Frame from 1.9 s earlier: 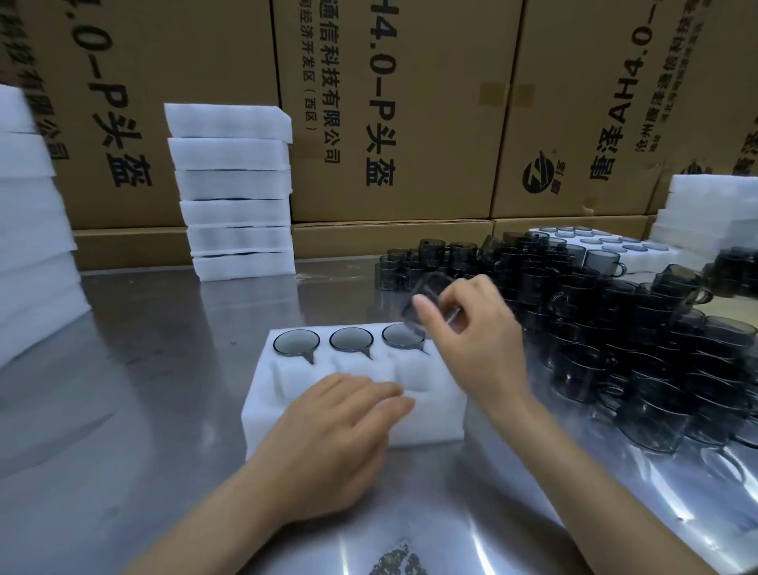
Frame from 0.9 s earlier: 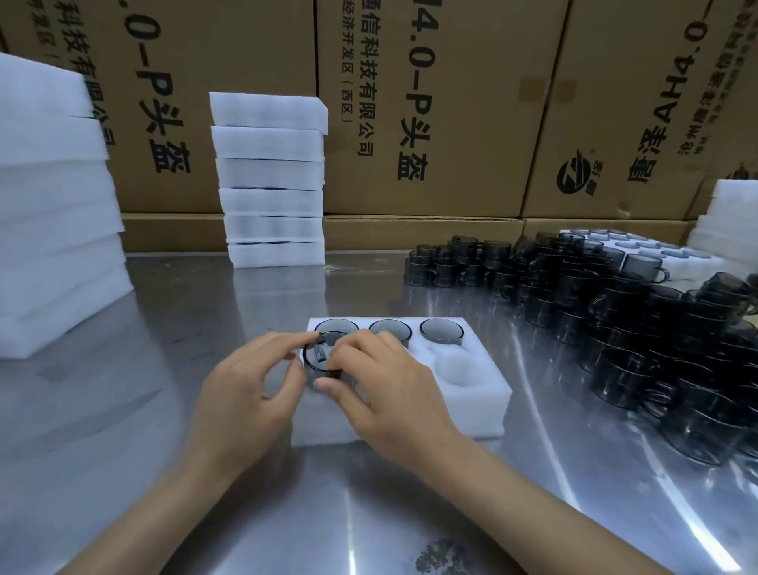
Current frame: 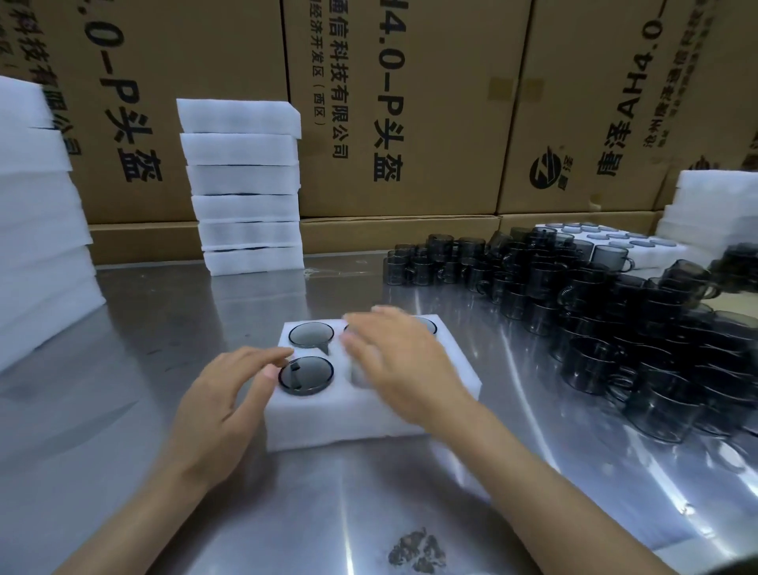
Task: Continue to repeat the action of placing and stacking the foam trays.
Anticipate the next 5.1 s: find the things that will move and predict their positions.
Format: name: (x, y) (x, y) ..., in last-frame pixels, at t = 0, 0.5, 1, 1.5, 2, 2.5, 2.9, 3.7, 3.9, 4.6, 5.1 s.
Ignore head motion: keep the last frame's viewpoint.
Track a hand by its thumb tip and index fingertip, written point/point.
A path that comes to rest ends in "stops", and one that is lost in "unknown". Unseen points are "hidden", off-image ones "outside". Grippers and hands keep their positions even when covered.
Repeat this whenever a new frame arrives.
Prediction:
smoky glass cup: hidden (577, 290) (511, 257) (366, 338) (368, 353) (370, 357) (369, 359) (370, 369) stops
smoky glass cup: hidden hidden hidden hidden hidden hidden hidden (586, 365) (588, 370) (510, 368) (428, 348)
left hand: (271, 366)/(298, 354) (298, 381)/(312, 384) (308, 381)/(317, 388) (307, 385)/(316, 392) (311, 384)/(318, 392) (310, 387)/(319, 394) (329, 393)/(337, 339) (334, 397)/(346, 357) (310, 374)/(331, 355) (312, 378)/(336, 364) (313, 378)/(336, 365)
right hand: (343, 331)/(344, 329) (541, 301)/(580, 271) (478, 260)/(513, 226) (332, 373)/(354, 340) (329, 362)/(364, 316) (334, 375)/(353, 330) (353, 356)/(354, 305) (451, 308)/(456, 283) (508, 344)/(541, 319) (472, 351)/(495, 350) (403, 343)/(435, 356)

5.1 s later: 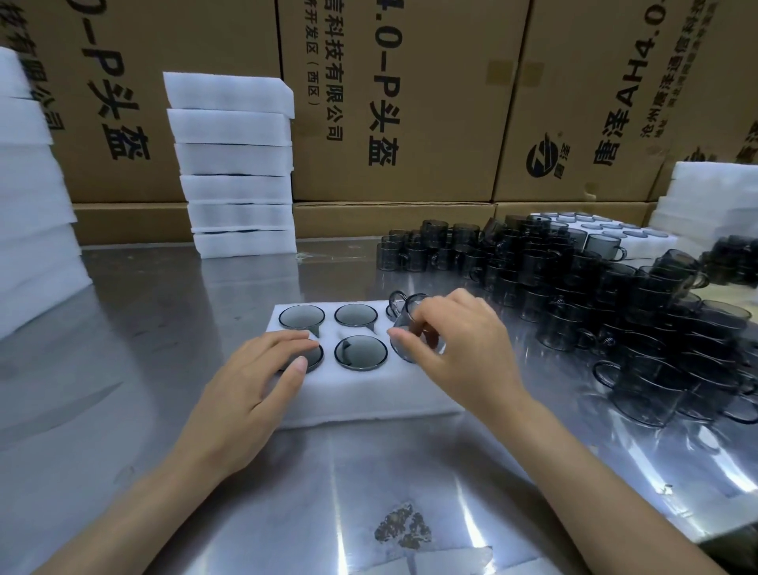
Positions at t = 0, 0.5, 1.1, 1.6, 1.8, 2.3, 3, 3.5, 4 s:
white foam tray: (362, 359) (362, 359) (362, 359) (362, 359) (362, 359) (362, 359) (362, 359) (361, 356) (323, 301)
smoky glass cup: (298, 357) (298, 357) (298, 357) (298, 357) (298, 357) (298, 357) (298, 357) (297, 356) (273, 298)
smoky glass cup: (360, 352) (360, 352) (360, 352) (360, 352) (360, 352) (360, 352) (360, 352) (361, 354) (324, 298)
smoky glass cup: (417, 328) (422, 335) (416, 335) (410, 335) (411, 336) (417, 337) (417, 346) (415, 341) (358, 277)
smoky glass cup: (301, 317) (301, 317) (301, 317) (301, 317) (301, 317) (301, 317) (301, 317) (302, 315) (277, 273)
smoky glass cup: (355, 314) (355, 314) (355, 314) (355, 314) (355, 314) (355, 314) (355, 314) (356, 313) (320, 270)
smoky glass cup: (406, 311) (406, 311) (406, 311) (406, 311) (406, 311) (406, 311) (406, 311) (407, 310) (359, 267)
left hand: (301, 359)/(325, 346) (306, 364)/(323, 347) (411, 387)/(415, 343) (406, 382)/(413, 350) (406, 404)/(413, 353) (404, 406)/(411, 354) (405, 424)/(408, 370) (331, 400)/(309, 333) (285, 326)/(266, 288)
right hand: (393, 325)/(425, 339) (428, 304)/(422, 315) (427, 330)/(401, 300) (419, 345)/(394, 308) (419, 350)/(394, 308) (411, 361)/(396, 315) (407, 379)/(393, 319) (390, 389)/(388, 325) (345, 324)/(391, 274)

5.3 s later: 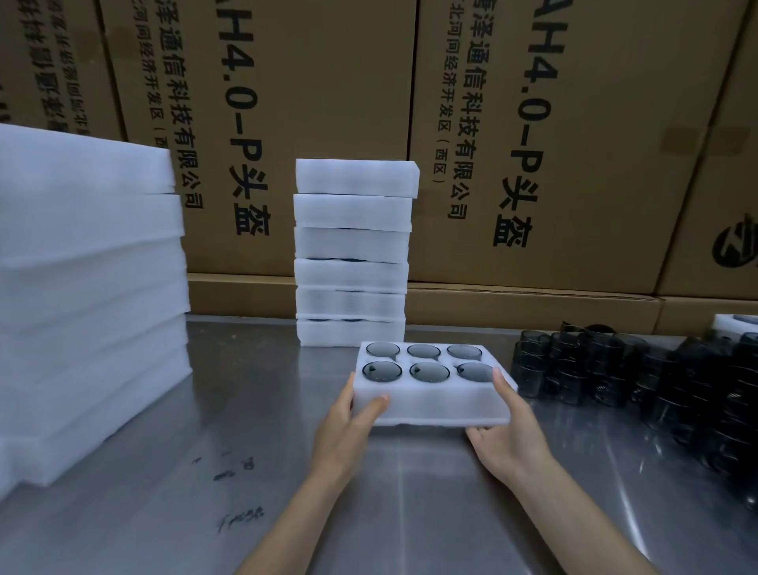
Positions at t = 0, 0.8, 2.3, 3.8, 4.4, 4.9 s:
white foam tray: (432, 382) (474, 358) (457, 328) (465, 347) stops
smoky glass cup: (381, 371) (432, 350) (423, 319) (428, 332) stops
smoky glass cup: (429, 372) (472, 349) (454, 320) (464, 337) stops
smoky glass cup: (476, 372) (512, 347) (485, 321) (500, 341) stops
smoky glass cup: (383, 350) (426, 330) (420, 308) (425, 320) stops
smoky glass cup: (423, 351) (461, 330) (448, 309) (458, 325) stops
smoky glass cup: (464, 352) (496, 329) (475, 309) (491, 330) stops
left hand: (389, 396)/(380, 369) (405, 411)/(396, 384) (404, 415)/(406, 390) (101, 550)/(90, 452) outside/(222, 573) outside
right hand: (483, 370)/(468, 369) (505, 347)/(516, 362) (445, 345)/(453, 336) outside/(477, 534) outside/(473, 550) (563, 528)/(556, 535)

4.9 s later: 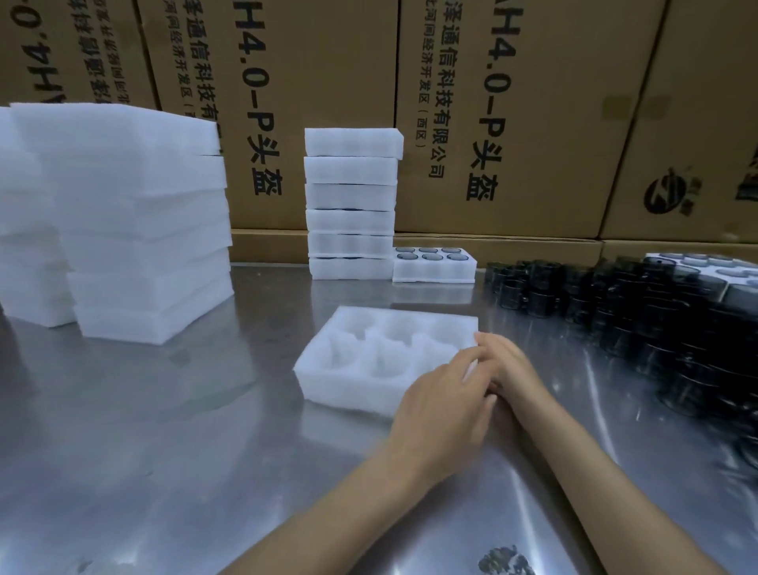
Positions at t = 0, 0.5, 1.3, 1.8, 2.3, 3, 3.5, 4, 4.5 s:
white foam tray: (386, 358) (436, 383) (466, 374) stops
smoky glass cup: hidden hidden (537, 273) (497, 262) (419, 320) (415, 323) (415, 325) (414, 334) (411, 334)
left hand: (489, 390)/(495, 357) (342, 326)/(347, 322) (396, 323)/(414, 331) (393, 355)/(411, 316) (388, 361)/(403, 321) (387, 363)/(397, 314) (395, 347)/(399, 304) (389, 352)/(410, 331) (408, 361)/(416, 348)
right hand: (472, 335)/(469, 342) (553, 333)/(543, 334) (531, 278)/(542, 262) (504, 257)/(505, 260) (435, 311)/(425, 315) (413, 327)/(424, 332) (435, 311)/(419, 291) (428, 343)/(409, 331) (482, 295)/(472, 299)

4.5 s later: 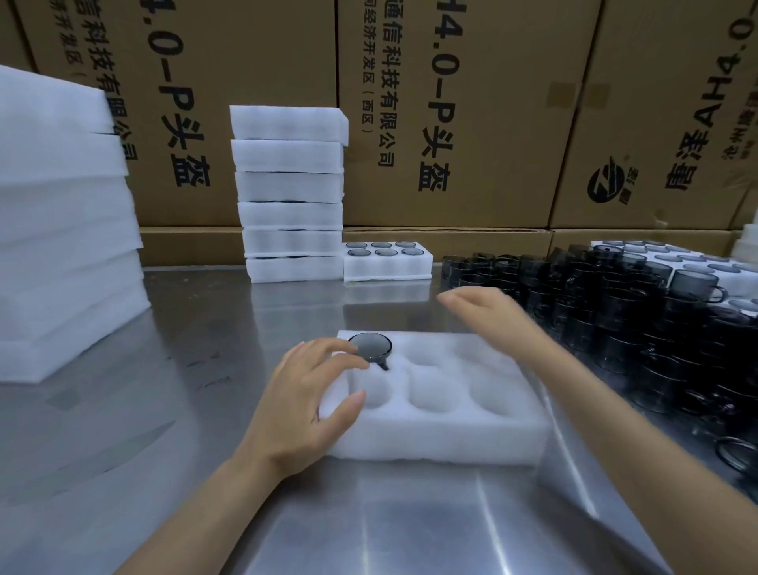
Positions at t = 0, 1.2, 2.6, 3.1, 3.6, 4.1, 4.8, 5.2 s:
smoky glass cup: hidden (512, 305) (532, 315) (406, 334) (410, 333) (421, 333) (420, 346) (420, 348)
left hand: (361, 387)/(370, 366) (328, 337)/(346, 360) (332, 357)/(338, 380) (335, 356)/(336, 380) (335, 356)/(335, 381) (334, 357)/(336, 382) (419, 365)/(416, 313) (418, 382)/(413, 326)
right hand: (443, 296)/(432, 301) (504, 303)/(506, 300) (531, 272)/(525, 304) (370, 327)/(417, 318) (396, 330)/(405, 297) (397, 329)/(405, 305) (437, 335)/(413, 303) (422, 361)/(404, 320)

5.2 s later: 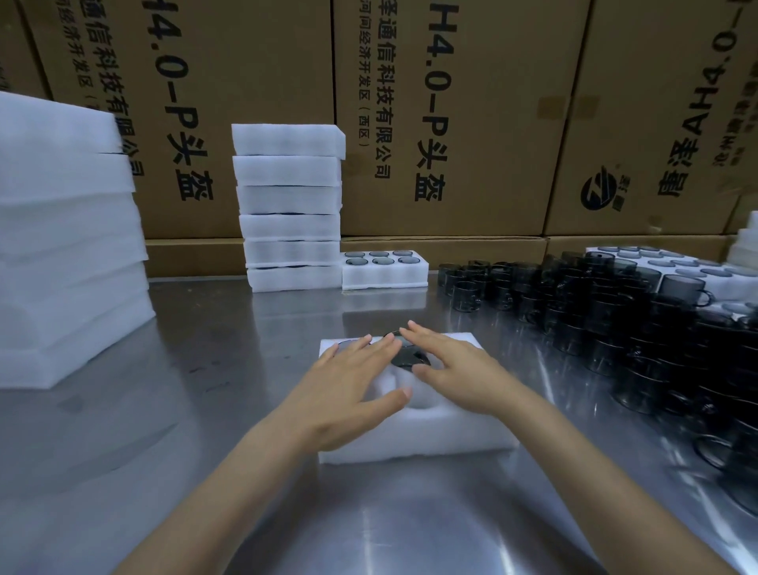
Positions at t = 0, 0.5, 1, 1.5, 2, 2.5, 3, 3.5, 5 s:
smoky glass cup: hidden hidden hidden hidden hidden hidden (589, 314) (472, 328) (456, 349)
left hand: (407, 384)/(403, 332) (413, 394)/(406, 337) (414, 394)/(405, 328) (414, 397)/(408, 346) (412, 394)/(409, 344) (330, 348)/(347, 329) (329, 348)/(350, 335) (333, 350)/(351, 336) (462, 375)/(456, 354)
right hand: (412, 364)/(395, 326) (413, 366)/(396, 330) (422, 348)/(404, 325) (430, 357)/(405, 342) (443, 352)/(411, 339) (556, 336)/(557, 308) (577, 316)/(586, 303) (456, 287)/(482, 318) (474, 353)/(447, 340)

